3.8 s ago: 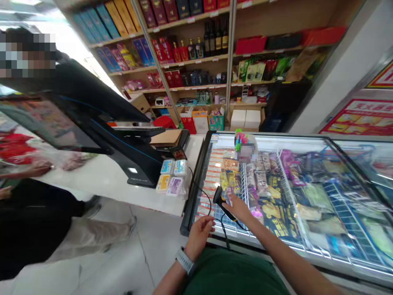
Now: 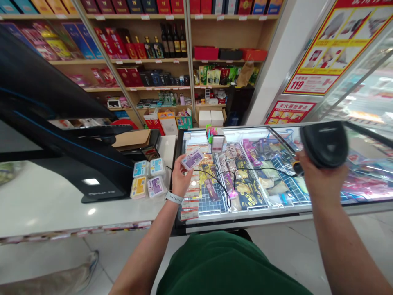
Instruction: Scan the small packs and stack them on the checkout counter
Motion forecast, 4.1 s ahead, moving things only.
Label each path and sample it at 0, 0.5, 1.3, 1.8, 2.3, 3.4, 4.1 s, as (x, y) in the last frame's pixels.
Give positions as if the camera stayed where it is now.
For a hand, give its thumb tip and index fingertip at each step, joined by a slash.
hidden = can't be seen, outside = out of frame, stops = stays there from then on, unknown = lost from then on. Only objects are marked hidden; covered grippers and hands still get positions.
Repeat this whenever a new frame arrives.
black corded barcode scanner: (323, 146) (254, 189) (238, 193) (236, 192) (237, 193) (239, 192) (252, 191)
small purple-label pack: (192, 160) (202, 164) (205, 165) (204, 164) (205, 164) (207, 165) (216, 169)
left hand: (193, 170)/(185, 156) (203, 174)/(196, 160) (203, 175)/(198, 162) (203, 174)/(197, 161) (204, 174)/(199, 161) (206, 175)/(200, 162) (217, 176)/(213, 166)
right hand: (255, 183)/(256, 174) (250, 200)/(250, 196) (240, 207)/(238, 201) (238, 205)/(236, 199) (239, 205)/(238, 200) (243, 204)/(240, 198) (256, 201)/(255, 195)

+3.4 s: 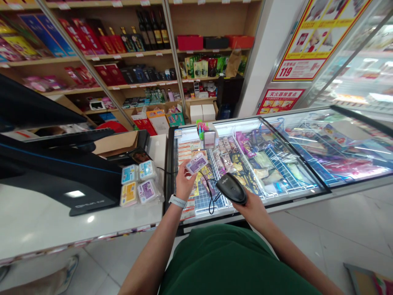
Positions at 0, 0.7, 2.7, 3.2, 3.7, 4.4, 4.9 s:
black corded barcode scanner: (232, 188) (245, 186) hidden hidden hidden outside (310, 159)
small purple-label pack: (196, 164) (209, 166) (238, 165) stops
left hand: (197, 174)/(190, 161) (211, 173)/(206, 163) (167, 223)/(166, 223) (178, 200)/(181, 200) (177, 207)/(180, 208) (165, 231)/(167, 236) (165, 234)/(171, 237)
right hand: (236, 201)/(233, 195) (249, 195)/(248, 189) unknown

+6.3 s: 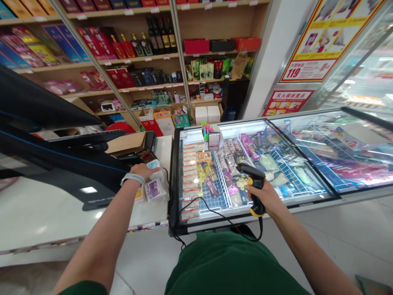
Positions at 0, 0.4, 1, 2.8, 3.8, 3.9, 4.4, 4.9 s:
black corded barcode scanner: (254, 182) (261, 172) (264, 174) (265, 178) (240, 176) (238, 176) (240, 178) (242, 179)
small blue-label pack: (154, 166) (155, 166) (166, 166) (197, 165) (214, 154) (214, 155) (219, 158) (219, 158)
left hand: (163, 169)/(148, 171) (162, 169)/(149, 167) (171, 173)/(161, 163) (194, 171)/(191, 167) (208, 162)/(204, 157) (208, 162)/(204, 157) (213, 165)/(207, 161) (213, 165)/(208, 162)
right hand: (244, 185)/(249, 187) (254, 176)/(258, 176) (265, 177)/(255, 180) (258, 188)/(260, 185) (246, 189)/(244, 181) (246, 189)/(244, 182) stops

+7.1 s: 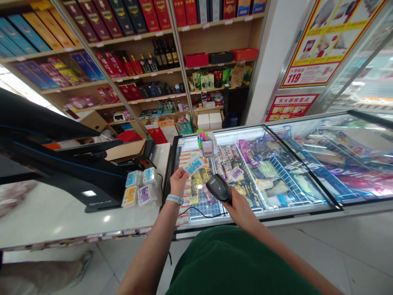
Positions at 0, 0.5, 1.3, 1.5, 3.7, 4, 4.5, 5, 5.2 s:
black corded barcode scanner: (219, 188) (219, 188) (219, 188) (220, 189) (246, 193) (240, 191) (232, 189) (227, 187) (226, 185)
small blue-label pack: (194, 166) (194, 166) (195, 166) (197, 168) (246, 172) stops
right hand: (224, 199)/(224, 195) (224, 199)/(224, 194) (223, 199)/(223, 193) (224, 199)/(224, 193) (246, 202)/(249, 199) (240, 199)/(243, 195) (233, 198)/(235, 193) (228, 196)/(230, 191) (228, 195)/(229, 191)

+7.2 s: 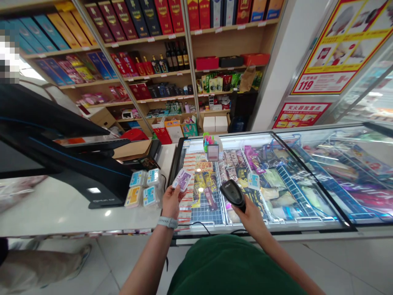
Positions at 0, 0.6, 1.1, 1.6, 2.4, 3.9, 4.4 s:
small purple-label pack: (182, 180) (189, 175) (195, 170) stops
left hand: (180, 184)/(177, 187) (188, 181)/(184, 180) (192, 177)/(188, 174) stops

